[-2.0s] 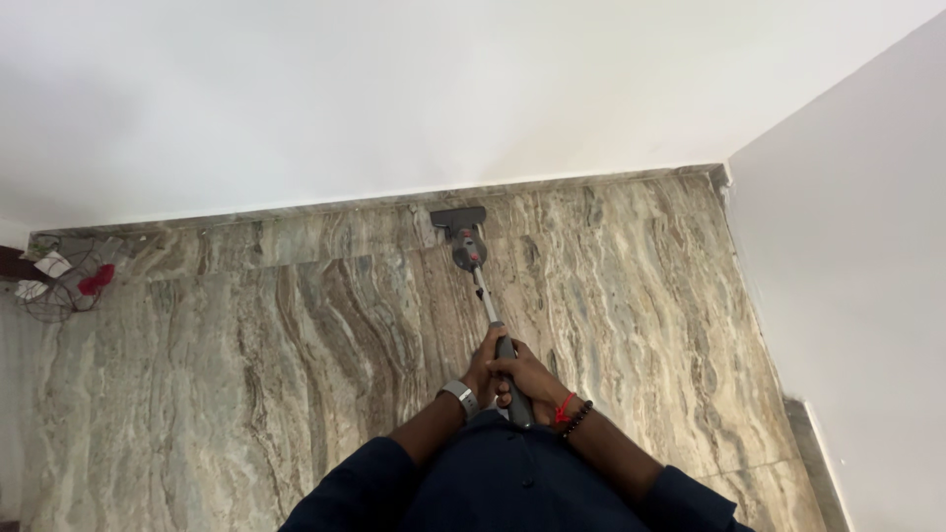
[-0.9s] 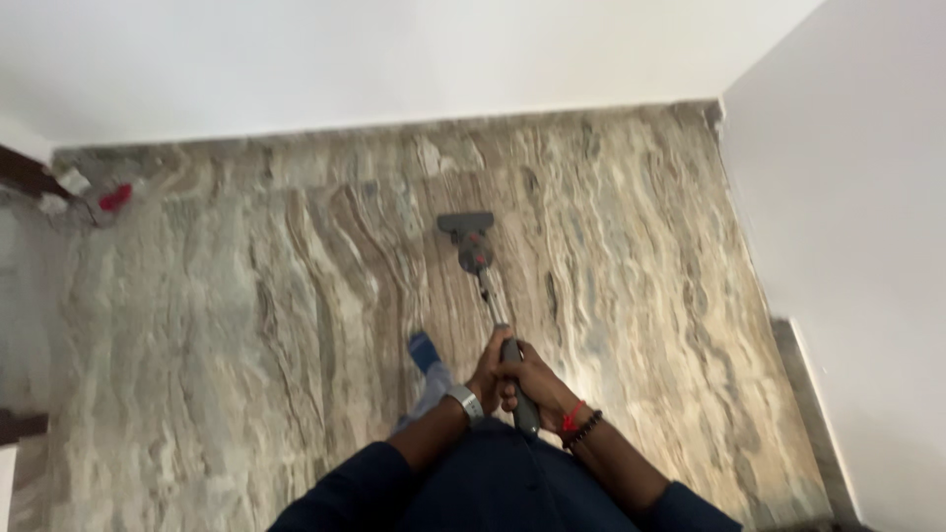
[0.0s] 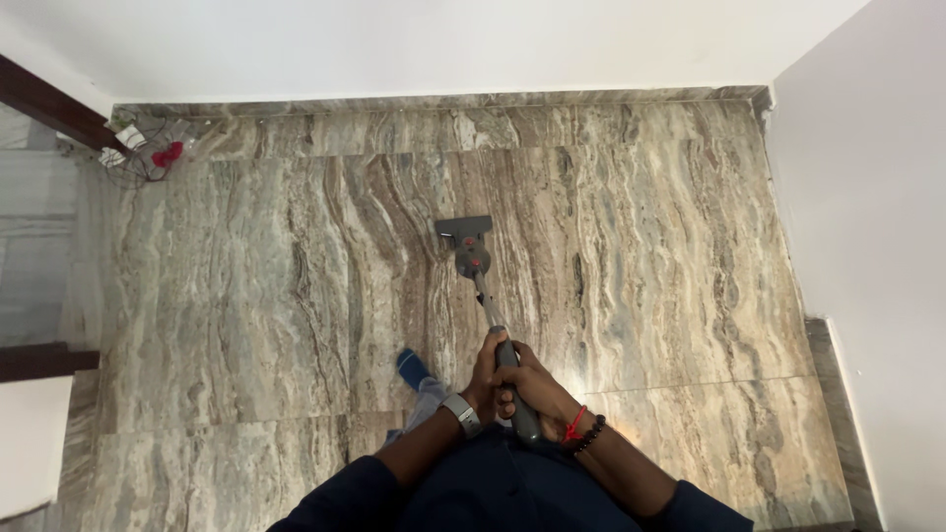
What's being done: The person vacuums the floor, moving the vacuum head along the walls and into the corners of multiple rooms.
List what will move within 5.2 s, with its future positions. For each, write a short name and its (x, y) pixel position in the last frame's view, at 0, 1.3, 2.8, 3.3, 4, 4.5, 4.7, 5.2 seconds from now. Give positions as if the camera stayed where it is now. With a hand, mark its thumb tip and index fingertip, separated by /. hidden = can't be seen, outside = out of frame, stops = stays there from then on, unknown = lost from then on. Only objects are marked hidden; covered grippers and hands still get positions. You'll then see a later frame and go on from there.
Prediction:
grey stick vacuum cleaner: (473, 265) (430, 96) (413, 130) (408, 208) (411, 314) (346, 344) (297, 347) (227, 343)
left hand: (503, 329)/(516, 362) (461, 163)/(467, 194) (442, 198)/(450, 232) (442, 281)/(454, 316) (441, 392)/(455, 422) (386, 415)/(402, 450) (341, 417)/(361, 448) (269, 416)/(291, 446)
right hand: (495, 379)/(501, 344) (443, 185)/(454, 180) (421, 224)/(439, 216) (415, 315)/(434, 297) (416, 450)/(434, 411) (357, 482)/(379, 434) (306, 484)/(334, 438) (212, 482)/(250, 439)

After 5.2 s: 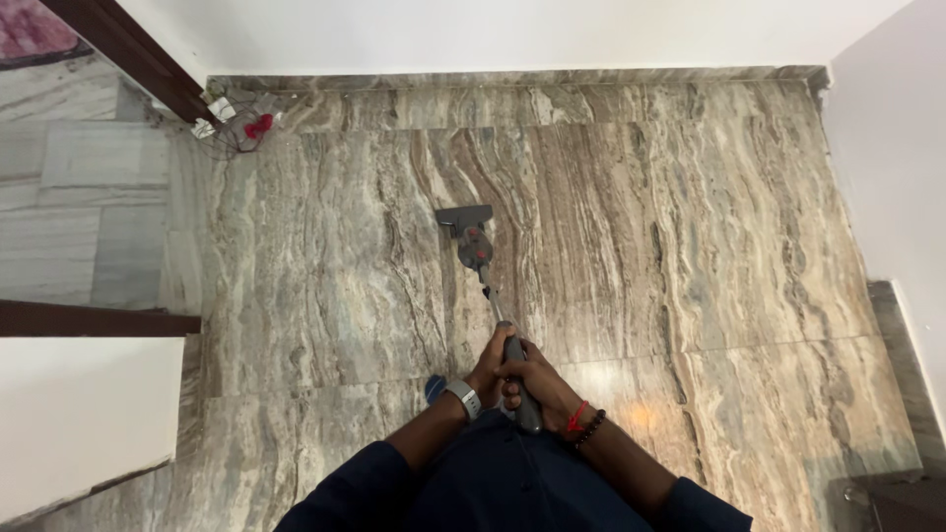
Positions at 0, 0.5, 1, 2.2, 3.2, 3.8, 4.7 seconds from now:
grey stick vacuum cleaner: (476, 256) (453, 180) (452, 88) (441, 22) (443, 141) (430, 225) (389, 233)
left hand: (511, 325)/(529, 354) (479, 253)/(492, 280) (482, 160)/(490, 191) (478, 93)/(489, 123) (479, 217)/(493, 243) (464, 300)/(476, 328) (415, 304)/(420, 343)
right hand: (501, 371)/(506, 343) (468, 284)/(480, 267) (470, 178)/(479, 171) (461, 90)/(472, 90) (463, 240)/(471, 228) (444, 338)/(454, 320) (397, 349)/(413, 318)

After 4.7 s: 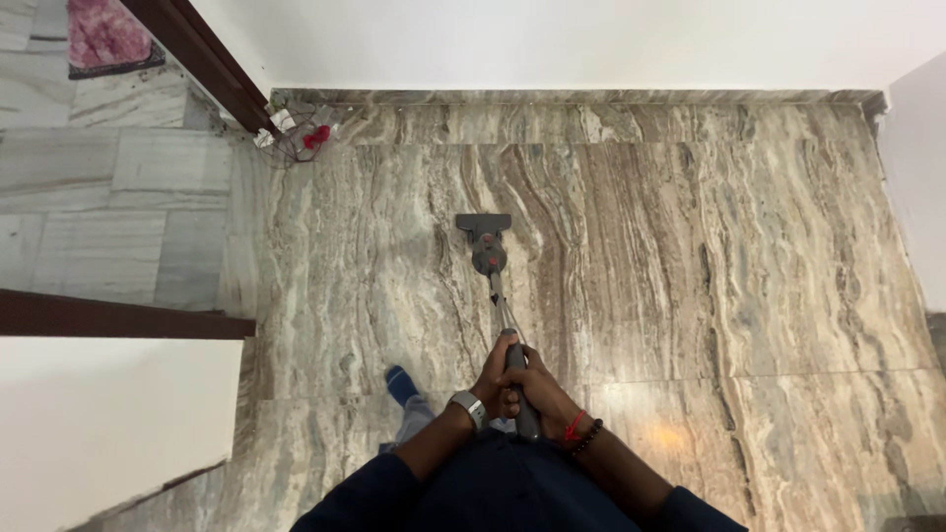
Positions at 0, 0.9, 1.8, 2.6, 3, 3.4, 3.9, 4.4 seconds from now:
grey stick vacuum cleaner: (491, 262) (387, 226) (405, 74) (395, 24) (395, 51) (394, 97) (371, 166) (344, 236)
left hand: (513, 333)/(518, 373) (424, 306)/(438, 329) (430, 138)/(437, 164) (422, 87)/(426, 118) (424, 117)/(432, 148) (420, 167)/(430, 191) (399, 231)/(404, 262) (394, 307)/(407, 330)
right hand: (503, 379)/(510, 347) (394, 340)/(410, 318) (411, 154)/(426, 150) (399, 92)/(419, 96) (401, 124)/(419, 126) (397, 182)/(417, 178) (372, 255)/(388, 245) (360, 346)/(376, 319)

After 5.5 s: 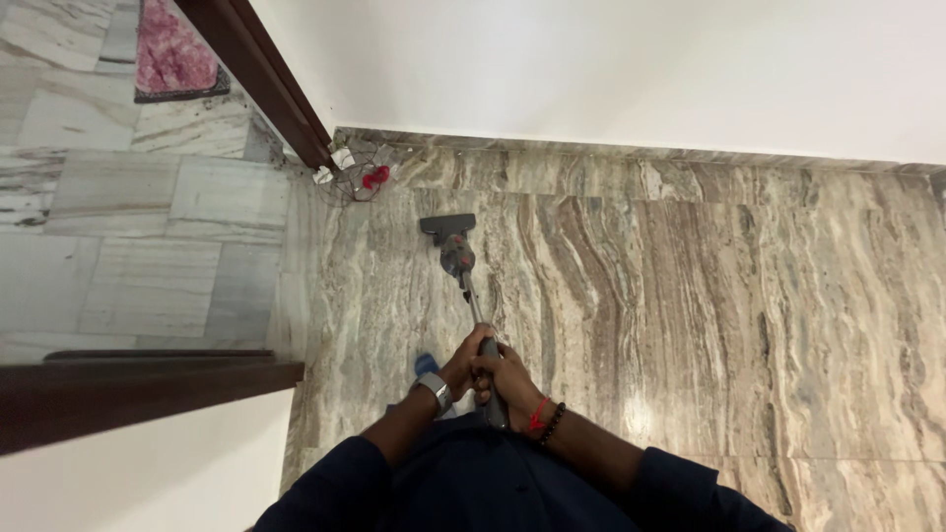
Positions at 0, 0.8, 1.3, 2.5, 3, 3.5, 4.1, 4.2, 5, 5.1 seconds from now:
grey stick vacuum cleaner: (458, 262) (413, 124) (407, 109) (465, 266) (480, 360) (504, 440) (558, 451) (566, 448) (543, 395) (520, 378)
left hand: (489, 328)/(491, 360) (430, 188)/(428, 212) (435, 169)/(436, 196) (511, 339)/(520, 364) (526, 428)/(533, 466) outside outside outside/(704, 529) (681, 467)/(677, 411) (664, 438)/(656, 382)
right hand: (474, 360)/(477, 351) (407, 203)/(419, 200) (411, 181)/(423, 182) (499, 376)/(503, 364) (518, 486)/(519, 463) outside outside outside (762, 473)/(714, 421) (729, 444)/(688, 396)

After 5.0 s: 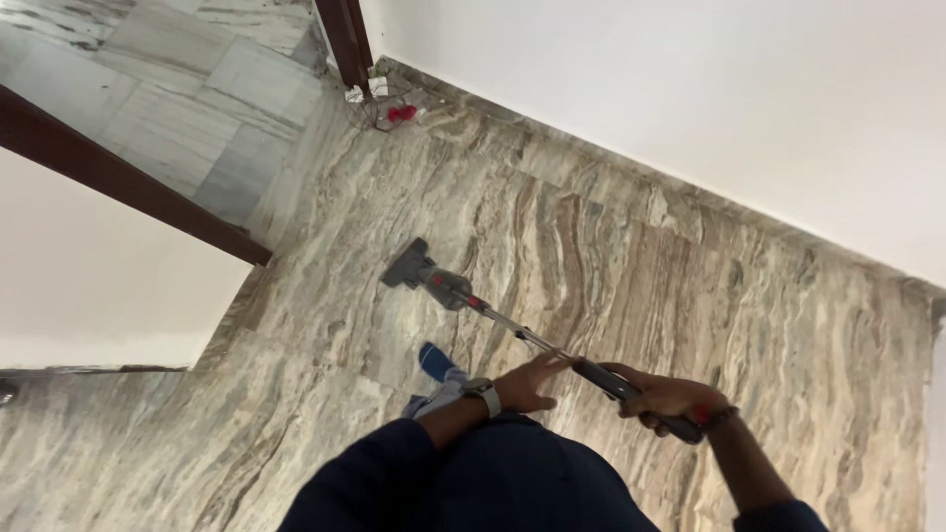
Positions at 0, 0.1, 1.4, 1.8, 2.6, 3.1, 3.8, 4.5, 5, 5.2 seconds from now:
grey stick vacuum cleaner: (452, 293) (437, 270) (340, 137) (295, 114) (180, 97) (177, 70) (116, 10) outside outside outside
left hand: (556, 406)/(573, 355) (551, 375)/(564, 324) (464, 182)/(457, 151) (415, 153)/(402, 129) (297, 136)/(280, 120) (298, 103)/(276, 87) (230, 40)/(211, 31) outside outside outside
right hand: (618, 413)/(599, 365) (599, 378)/(584, 336) (464, 174)/(456, 162) (409, 152)/(408, 147) (279, 140)/(285, 138) (266, 92)/(279, 101) (205, 38)/(218, 46) outside outside outside

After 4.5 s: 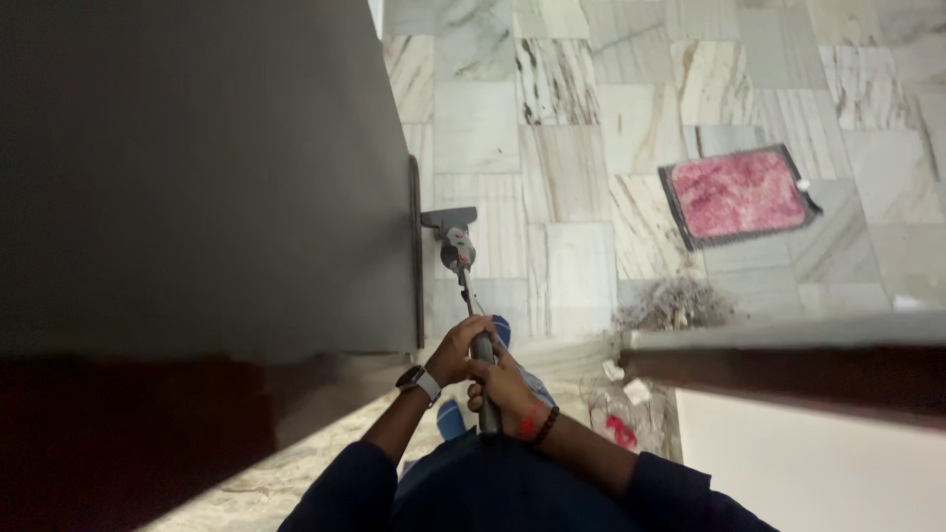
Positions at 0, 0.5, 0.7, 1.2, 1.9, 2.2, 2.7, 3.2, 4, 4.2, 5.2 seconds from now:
grey stick vacuum cleaner: (458, 256) (461, 150) (466, 134) (446, 64) outside outside outside outside outside outside outside
left hand: (492, 359)/(492, 333) (484, 247)/(471, 207) (484, 231)/(476, 196) (473, 164)/(464, 127) (464, 77)/(465, 50) (478, 39)/(473, 15) outside outside outside outside outside
right hand: (467, 363)/(477, 346) (473, 240)/(481, 234) (477, 209)/(485, 203) (462, 121)/(467, 124) (444, 31)/(454, 34) outside outside outside outside outside outside

